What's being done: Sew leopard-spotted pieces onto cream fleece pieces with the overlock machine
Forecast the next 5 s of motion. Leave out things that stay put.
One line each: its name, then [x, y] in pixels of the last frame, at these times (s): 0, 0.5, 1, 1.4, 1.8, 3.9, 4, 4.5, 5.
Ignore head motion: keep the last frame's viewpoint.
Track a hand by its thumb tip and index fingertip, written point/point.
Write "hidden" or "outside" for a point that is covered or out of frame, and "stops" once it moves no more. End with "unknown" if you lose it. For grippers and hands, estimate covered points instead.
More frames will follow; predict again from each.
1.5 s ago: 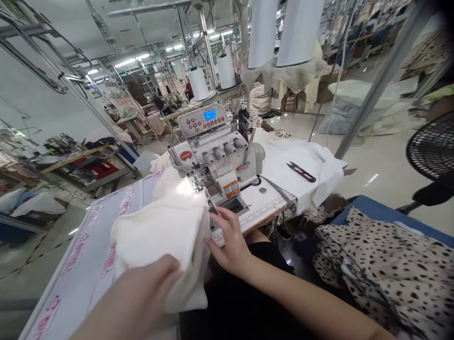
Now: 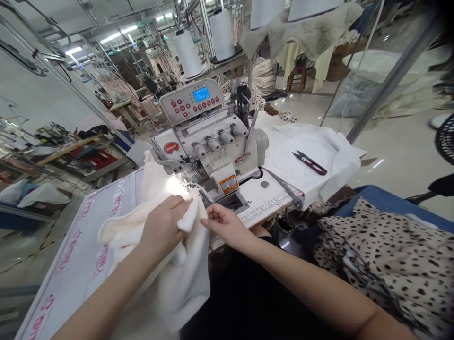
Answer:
cream fleece piece with leopard-spotted lining: [162, 241] [162, 237] [166, 240] [167, 233] [165, 228] [154, 241] [156, 247] [158, 248] [158, 272]
left hand: [188, 214]/[193, 211] [197, 220]/[198, 221] [183, 217]/[190, 206] [148, 259]/[146, 257] [194, 248]/[197, 245] [121, 253]/[123, 240] [131, 273]/[118, 249] outside/[179, 331] outside
right hand: [200, 224]/[206, 223] [203, 225]/[207, 230] [196, 227]/[201, 220] [205, 236]/[201, 235] [204, 230]/[211, 239] unknown

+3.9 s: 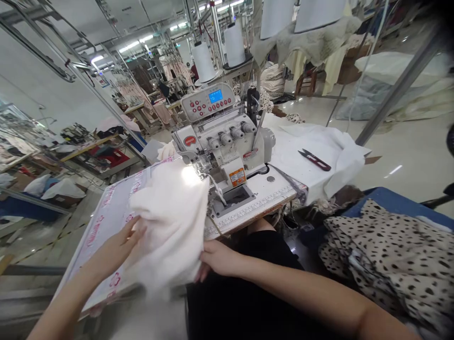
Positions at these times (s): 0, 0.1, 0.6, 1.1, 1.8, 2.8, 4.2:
cream fleece piece with leopard-spotted lining: [170, 222] [174, 224] [174, 227] [176, 244] [174, 258] [176, 258] [187, 262]
left hand: [145, 227]/[144, 219] [154, 242]/[143, 223] [190, 303]/[193, 293] outside outside outside [148, 215]/[145, 224]

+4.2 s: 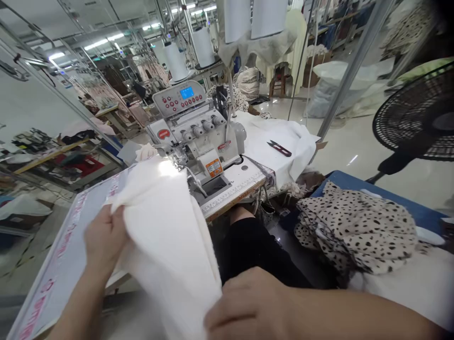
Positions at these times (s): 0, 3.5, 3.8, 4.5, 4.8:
cream fleece piece with leopard-spotted lining: [165, 241] [150, 192] [145, 188] [142, 186] [140, 184]
right hand: outside [212, 214]/[202, 222] [206, 205]/[195, 210] [199, 189]/[191, 186] [196, 189]/[189, 185]

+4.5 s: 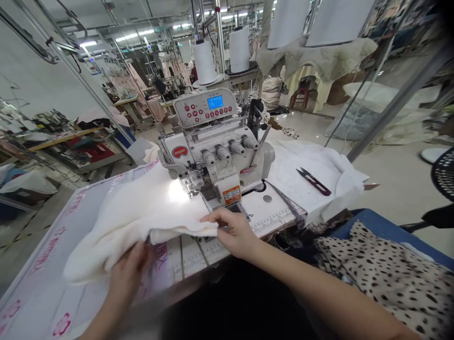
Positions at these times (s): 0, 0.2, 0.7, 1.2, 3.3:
cream fleece piece with leopard-spotted lining: [142, 212] [139, 218] [140, 220] [148, 219] [98, 264]
left hand: [153, 243]/[153, 244] [192, 277]/[195, 276] [188, 246]/[198, 241] [174, 236]/[193, 215] outside
right hand: [213, 229]/[204, 224] [210, 231]/[202, 225] [215, 243]/[205, 241] [215, 242]/[209, 246] [218, 236]/[217, 234]

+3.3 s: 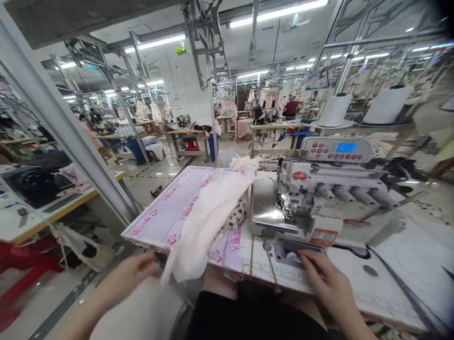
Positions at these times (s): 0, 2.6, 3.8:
cream fleece piece with leopard-spotted lining: [209, 215] [106, 309] outside
left hand: [160, 256]/[161, 253] outside outside
right hand: [302, 260]/[297, 258] [156, 228]/[156, 227] [123, 297]/[118, 295]

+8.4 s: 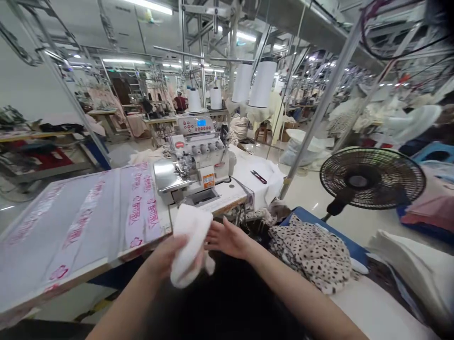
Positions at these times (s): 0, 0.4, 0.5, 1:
cream fleece piece: [190, 244] [182, 277] [178, 277] [188, 261]
right hand: [221, 217]/[200, 228] [182, 260]/[177, 240] [181, 279]/[175, 254] [189, 227]/[181, 229]

